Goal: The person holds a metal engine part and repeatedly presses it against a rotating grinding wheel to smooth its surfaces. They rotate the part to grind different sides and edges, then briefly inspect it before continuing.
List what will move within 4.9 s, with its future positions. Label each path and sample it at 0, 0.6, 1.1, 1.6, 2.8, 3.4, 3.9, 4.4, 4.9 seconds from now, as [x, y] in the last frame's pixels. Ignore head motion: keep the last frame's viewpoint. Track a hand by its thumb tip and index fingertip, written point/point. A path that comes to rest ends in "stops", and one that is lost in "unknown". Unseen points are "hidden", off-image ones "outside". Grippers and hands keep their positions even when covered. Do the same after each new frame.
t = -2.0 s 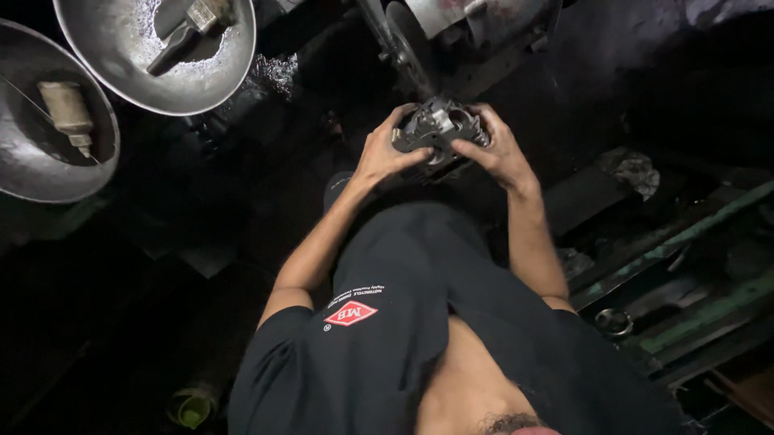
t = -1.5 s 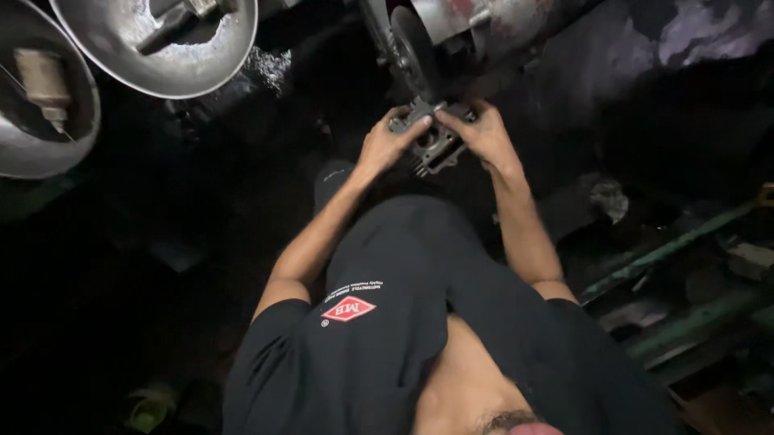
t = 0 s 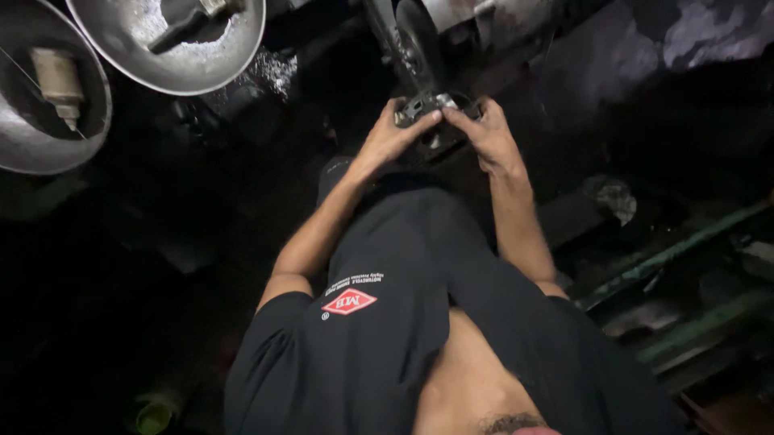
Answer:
metal engine cylinder head: [435, 121] [434, 116] [443, 113] [451, 111] [495, 170] [443, 135] [435, 140] [446, 152] [452, 138]
left hand: [436, 117]/[408, 101] [431, 118]/[403, 94] [434, 122]/[419, 85] [446, 120]/[438, 81] [436, 187]/[462, 141] [437, 128]/[430, 112] [425, 140]/[428, 120] [413, 160]/[435, 127] [422, 120]/[436, 119]
right hand: [447, 112]/[451, 99] [441, 113]/[450, 99] [433, 120]/[461, 89] [440, 121]/[472, 86] [505, 208]/[528, 165] [460, 160]/[463, 119] [443, 165]/[458, 126] [465, 161]/[475, 137] [477, 136]/[479, 133]

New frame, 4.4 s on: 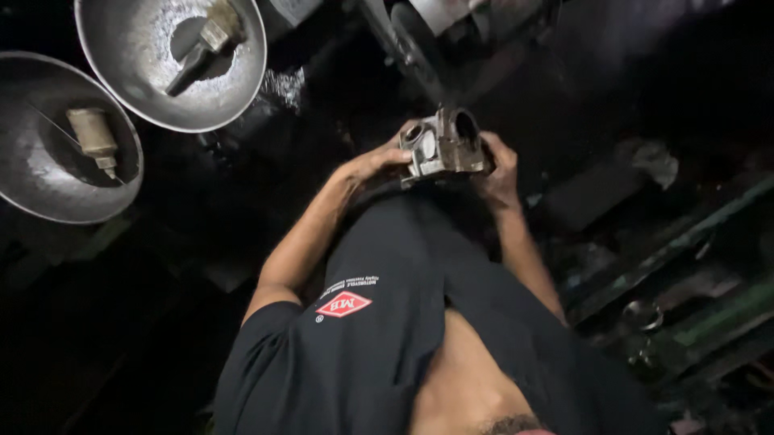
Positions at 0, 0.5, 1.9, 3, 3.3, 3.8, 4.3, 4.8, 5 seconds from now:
metal engine cylinder head: [444, 147] [452, 131] [458, 142] [444, 130] [442, 132] [495, 145] [448, 137] [445, 130] [450, 137]
left hand: [410, 160]/[431, 123] [418, 118]/[434, 114] [411, 176]/[429, 121] [410, 97]/[440, 106] [411, 97]/[441, 107] [446, 164]/[467, 118] [415, 138]/[424, 126] [416, 114]/[430, 115] [423, 120]/[439, 121]
right hand: [463, 154]/[472, 128] [476, 125]/[479, 121] [465, 161]/[490, 123] [457, 114]/[482, 111] [457, 116]/[484, 114] [503, 173]/[533, 142] [467, 136]/[478, 126] [469, 120]/[474, 115] [475, 126]/[478, 123]

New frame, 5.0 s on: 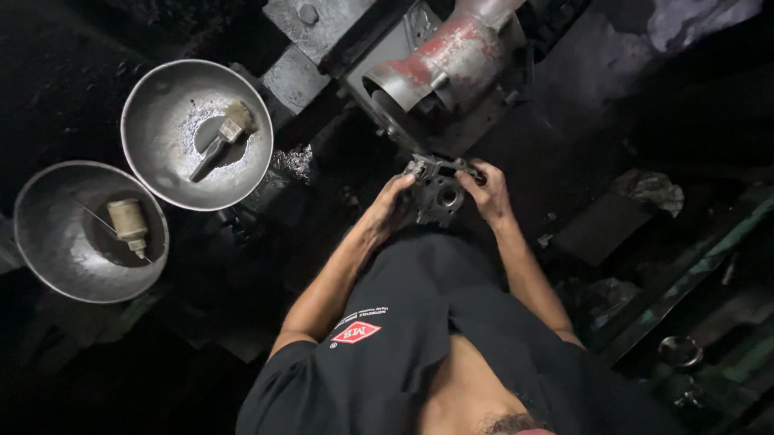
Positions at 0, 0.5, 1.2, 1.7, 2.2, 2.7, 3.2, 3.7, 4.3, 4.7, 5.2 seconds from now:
metal engine cylinder head: [439, 187] [450, 200] [420, 176] [449, 190] [396, 226] [370, 215] [426, 192] [415, 178] [422, 185] [412, 174] [391, 181]
left hand: [412, 176]/[428, 175] [421, 249]/[421, 185] [391, 188]/[398, 171] [418, 181]/[428, 176] [381, 179]/[412, 194] [327, 202]/[360, 180] [384, 178]/[403, 164] [373, 158]/[412, 152] [382, 159]/[424, 159] [370, 150]/[415, 145] [359, 192]/[360, 166]
right hand: [460, 175]/[463, 173] [464, 213]/[481, 176] [437, 172]/[447, 166] [472, 188]/[477, 181] [419, 233]/[411, 195] [405, 225]/[392, 189] [456, 218]/[455, 173] [426, 183]/[425, 157] [444, 209]/[450, 170] [431, 171]/[429, 154] [411, 210]/[429, 155]

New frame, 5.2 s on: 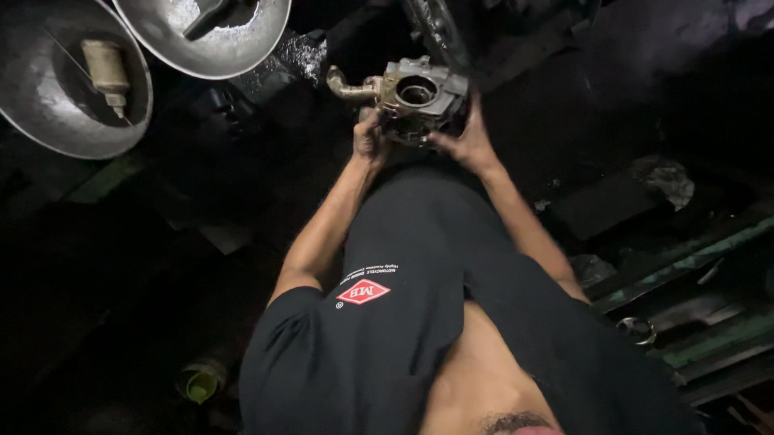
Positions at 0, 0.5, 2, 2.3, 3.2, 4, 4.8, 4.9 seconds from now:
metal engine cylinder head: [418, 100] [441, 98] [430, 103] [437, 106] [454, 113] [496, 159] [464, 124] [463, 131]
left hand: [381, 103]/[387, 74] [416, 111]/[394, 86] [411, 110]/[381, 73] [419, 112]/[395, 75] [437, 100]/[413, 77] [449, 178]/[433, 113] [445, 112]/[436, 96] [444, 114]/[436, 102]
right hand: [432, 139]/[467, 81] [469, 114]/[475, 61] [453, 131]/[462, 96] [463, 133]/[473, 98] [485, 120]/[492, 103] [546, 152]/[540, 133] [497, 127]/[506, 116] [492, 129]/[509, 119]

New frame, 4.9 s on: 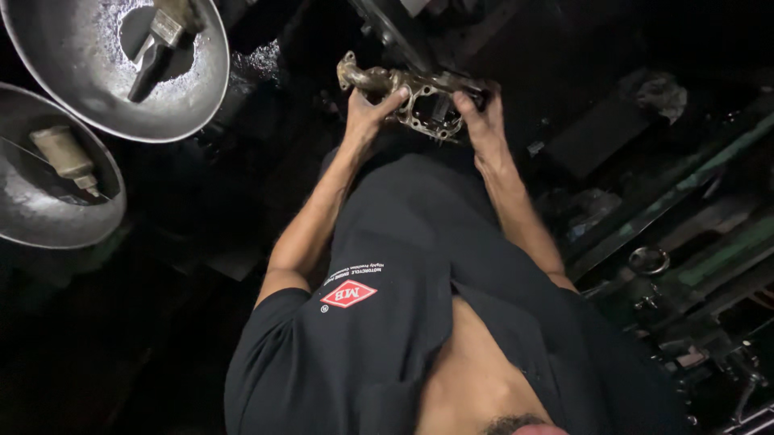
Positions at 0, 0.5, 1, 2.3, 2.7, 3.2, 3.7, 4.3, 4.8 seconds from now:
metal engine cylinder head: [428, 104] [417, 103] [398, 109] [469, 149] [446, 110] [431, 92] [448, 142] [414, 134] [413, 120]
left hand: [404, 92]/[394, 79] [391, 92]/[382, 86] [386, 121]/[357, 89] [417, 151]/[426, 102] [403, 93]/[421, 82] [397, 60]/[431, 66] [415, 155]/[429, 82] [382, 133]/[398, 79] [369, 119]/[387, 77]
right hand: [457, 98]/[473, 79] [439, 104]/[462, 77] [436, 94]/[414, 92] [544, 125]/[512, 100] [499, 85]/[485, 91] [482, 61]/[465, 64] [504, 149]/[495, 141] [444, 161]/[441, 151] [496, 103]/[514, 67]

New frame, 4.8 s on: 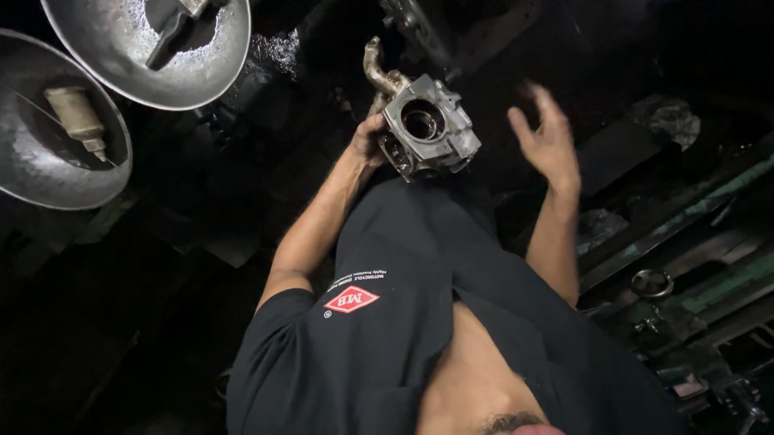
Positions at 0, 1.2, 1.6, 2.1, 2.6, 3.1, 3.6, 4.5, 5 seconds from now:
metal engine cylinder head: [424, 124] [426, 75] [416, 74] [443, 84] [462, 109] [408, 101] [420, 91] [465, 113] [448, 105]
left hand: [382, 119]/[403, 80] [385, 45]/[412, 42] [377, 45]/[401, 35] [411, 54]/[432, 54] [433, 103]/[418, 77] [387, 127]/[355, 95] [406, 100]/[373, 71] [428, 107]/[438, 90] [417, 82]/[432, 72]
right hand: [508, 115]/[528, 82] [449, 70]/[445, 54] [439, 60]/[436, 52] [478, 74]/[463, 67] [515, 100]/[485, 88] [449, 72]/[425, 80] [470, 73]/[431, 77] [501, 115]/[491, 78] [480, 95]/[475, 69]

